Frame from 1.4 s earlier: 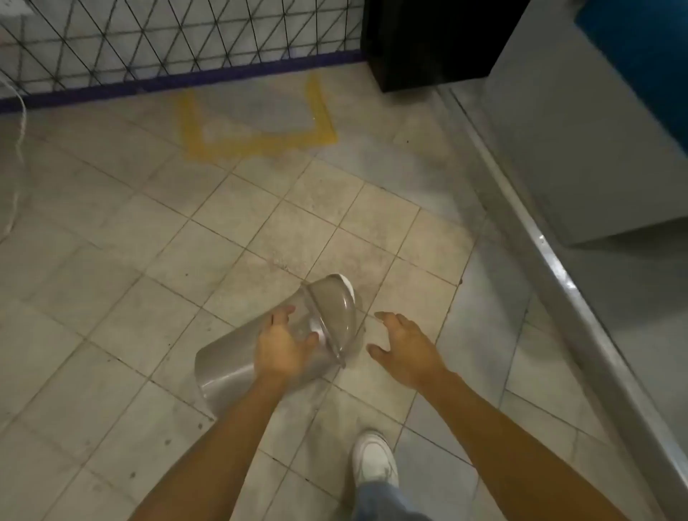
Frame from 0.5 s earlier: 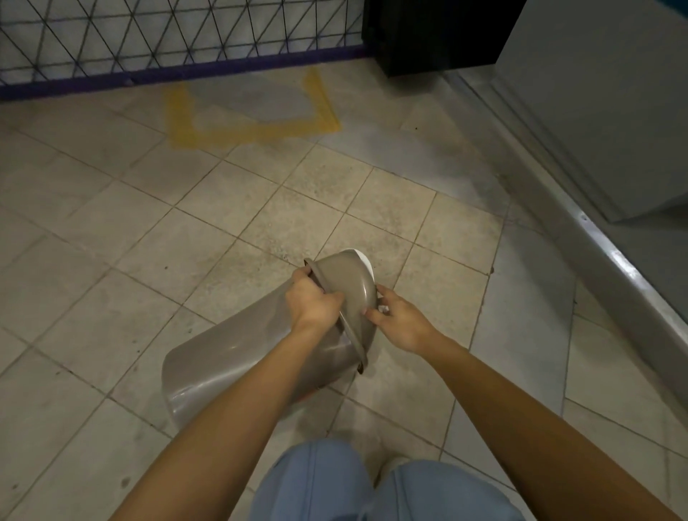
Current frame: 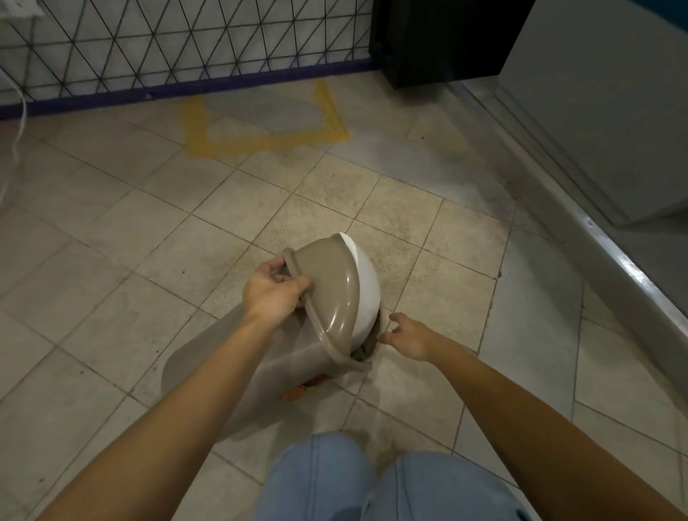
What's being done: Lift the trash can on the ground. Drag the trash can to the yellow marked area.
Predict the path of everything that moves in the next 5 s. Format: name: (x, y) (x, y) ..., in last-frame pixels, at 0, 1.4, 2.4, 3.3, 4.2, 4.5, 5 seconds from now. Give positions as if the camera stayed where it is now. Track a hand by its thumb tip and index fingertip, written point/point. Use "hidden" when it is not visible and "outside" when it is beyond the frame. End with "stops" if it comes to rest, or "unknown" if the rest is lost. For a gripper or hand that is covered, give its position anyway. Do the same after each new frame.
beige trash can with white swing lid: (282, 338) (318, 296) (308, 288) (297, 210) (274, 133) (270, 119) (264, 100)
left hand: (310, 280)/(284, 256) (250, 282)/(254, 262) (297, 338)/(241, 266) (288, 260)/(233, 194) (268, 174)/(221, 124) (265, 157)/(220, 113) (255, 137)/(221, 108)
right hand: (372, 331)/(391, 313) (365, 312)/(393, 256) (342, 337)/(372, 232) (322, 252)/(351, 165) (298, 172)/(322, 102) (294, 156)/(317, 88) (284, 130)/(305, 74)

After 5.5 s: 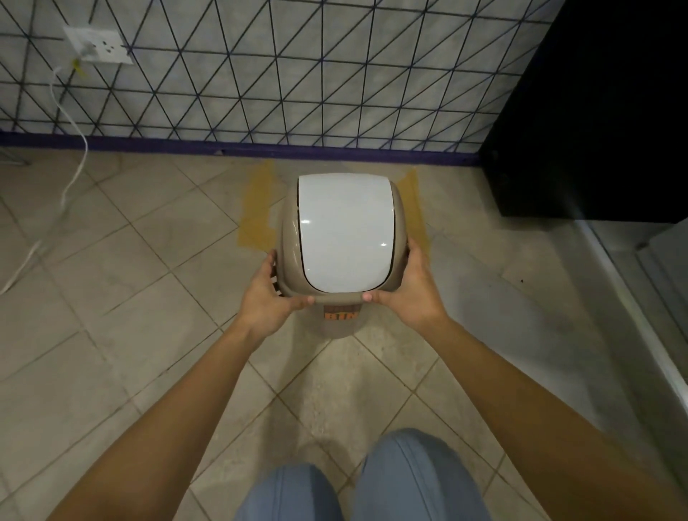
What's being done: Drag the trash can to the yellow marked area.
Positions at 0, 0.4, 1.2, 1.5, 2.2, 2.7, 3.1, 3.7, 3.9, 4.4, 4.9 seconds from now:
beige trash can with white swing lid: (343, 255) (338, 227) (340, 192) (341, 181) (341, 153) (342, 131) (340, 110) (343, 104) stops
left hand: (316, 298)/(276, 247) (312, 267)/(273, 222) (314, 224)/(286, 182) (314, 209)/(287, 170) (317, 179)/(298, 137) (313, 156)/(299, 122) (313, 132)/(300, 102) (316, 123)/(302, 96) (313, 123)/(304, 93) (309, 120)/(300, 104) (306, 120)/(299, 104)
right hand: (358, 297)/(400, 233) (352, 266)/(390, 205) (360, 234)/(388, 180) (361, 217)/(387, 164) (362, 185)/(384, 139) (363, 160)/(383, 123) (361, 140)/(380, 106) (364, 130)/(384, 98) (366, 128)/(384, 99) (373, 124)/(389, 105) (371, 125)/(387, 105)

